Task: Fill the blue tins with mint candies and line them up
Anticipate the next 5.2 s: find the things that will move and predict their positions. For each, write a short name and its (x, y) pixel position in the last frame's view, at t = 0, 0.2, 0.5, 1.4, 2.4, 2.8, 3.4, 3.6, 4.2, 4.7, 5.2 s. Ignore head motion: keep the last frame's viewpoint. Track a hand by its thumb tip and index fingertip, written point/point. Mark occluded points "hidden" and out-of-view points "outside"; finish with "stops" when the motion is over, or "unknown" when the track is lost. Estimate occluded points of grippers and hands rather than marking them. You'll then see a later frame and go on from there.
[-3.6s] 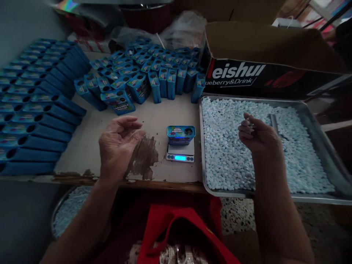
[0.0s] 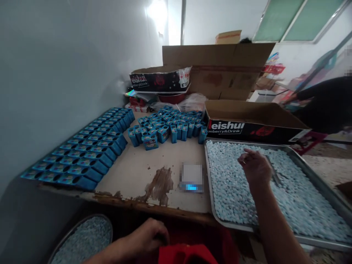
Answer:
blue candy tin: (150, 142) (150, 142) (150, 142) (150, 142) (150, 142) (152, 148) (194, 167) stops
left hand: (160, 249)/(168, 251) (168, 257)/(166, 256) outside/(157, 259) (175, 256)/(165, 249) (150, 144)/(141, 138) (153, 152)/(145, 142) (194, 170)/(189, 160) (184, 172)/(178, 160) (152, 247)/(149, 256) (164, 231)/(166, 235) (172, 238)/(174, 237)
right hand: (257, 151)/(247, 151) (260, 152)/(249, 151) (259, 151)/(251, 151) (228, 156)/(225, 157) (219, 159)/(219, 160) (223, 157)/(223, 157) (228, 157)/(228, 158) (229, 158)/(229, 158) (229, 158)/(228, 158) (231, 155)/(230, 155) (228, 171)/(227, 171)

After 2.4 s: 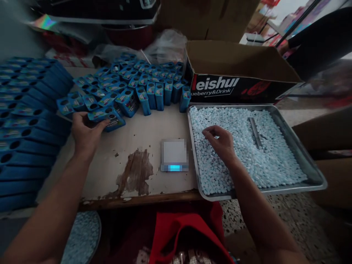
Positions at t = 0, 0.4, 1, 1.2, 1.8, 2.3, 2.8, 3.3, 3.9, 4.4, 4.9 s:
blue candy tin: (108, 119) (108, 131) (175, 149) stops
left hand: (108, 122)/(90, 115) (112, 137)/(92, 123) (175, 152)/(168, 139) (162, 159)/(152, 142) (136, 238)/(136, 242) (146, 226)/(149, 225) (155, 229)/(159, 224) (143, 194)/(144, 191) (131, 177)/(136, 172) (130, 177)/(131, 173) (131, 176)/(131, 173)
right hand: (204, 132)/(204, 133) (210, 129)/(210, 128) (216, 128)/(214, 128) (217, 128)/(215, 128) (216, 129)/(214, 129) (220, 125)/(219, 125) (214, 143)/(213, 143) (209, 150)/(208, 145) (216, 147)/(213, 144) (212, 139)/(210, 137) (209, 136)/(211, 137)

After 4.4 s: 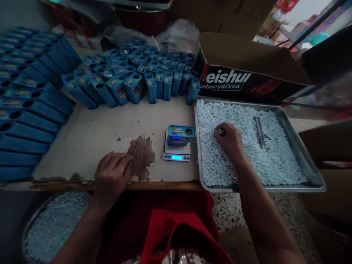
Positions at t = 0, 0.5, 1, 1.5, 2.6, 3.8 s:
blue candy tin: (181, 135) (181, 135) (181, 135) (198, 128) (212, 107) (179, 133)
left hand: (131, 161)/(133, 158) (132, 161)/(133, 158) (131, 161)/(133, 158) (190, 127)/(193, 122) (207, 115)/(201, 104) (138, 132)/(132, 125)
right hand: (217, 133)/(215, 131) (215, 129)/(216, 131) (207, 142)/(205, 140) (224, 113)/(215, 119) (226, 119)/(223, 117) (214, 139)/(214, 136)

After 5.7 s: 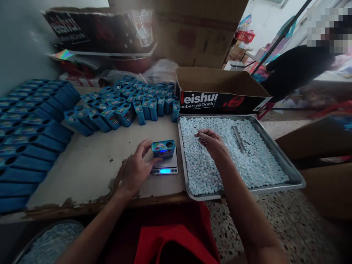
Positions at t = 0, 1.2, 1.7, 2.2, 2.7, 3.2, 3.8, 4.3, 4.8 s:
right hand: (200, 134)/(201, 133) (210, 129)/(207, 127) (202, 217)/(201, 213) outside outside outside outside outside outside

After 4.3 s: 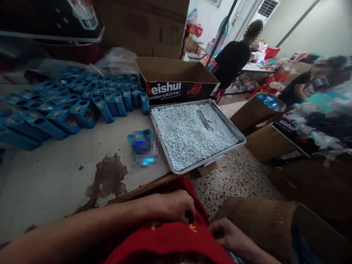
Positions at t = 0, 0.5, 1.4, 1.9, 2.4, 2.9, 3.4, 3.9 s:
right hand: (210, 252)/(208, 249) (211, 253)/(209, 248) (210, 251)/(209, 237) (209, 257)/(210, 238) (202, 183)/(201, 182) (181, 143)/(179, 143) (175, 137)/(178, 141) (149, 127)/(150, 130)

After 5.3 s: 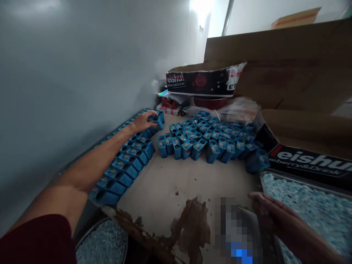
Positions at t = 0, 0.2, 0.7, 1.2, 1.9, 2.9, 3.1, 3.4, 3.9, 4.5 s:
blue candy tin: (156, 121) (150, 138) hidden hidden hidden hidden hidden hidden hidden hidden
blue candy tin: (163, 147) (163, 147) (164, 146) (169, 158) (251, 221) (251, 221) (251, 221) (251, 221) (319, 227) (258, 222)
left hand: (159, 125)/(157, 116) (154, 138)/(157, 133) (169, 153)/(164, 135) (176, 157)/(174, 140) (233, 222)/(235, 195) (223, 218)/(221, 191) (224, 219)/(223, 195) (232, 227)/(229, 195) (317, 239)/(345, 251) (266, 233)/(247, 209)
right hand: (255, 196)/(248, 198) (228, 186)/(222, 191) (229, 192)/(223, 198) (318, 248)/(306, 230) outside (290, 226)/(288, 225) (284, 225)/(278, 226) (301, 227)/(293, 226) (330, 230)/(318, 229) (319, 248)/(310, 231)

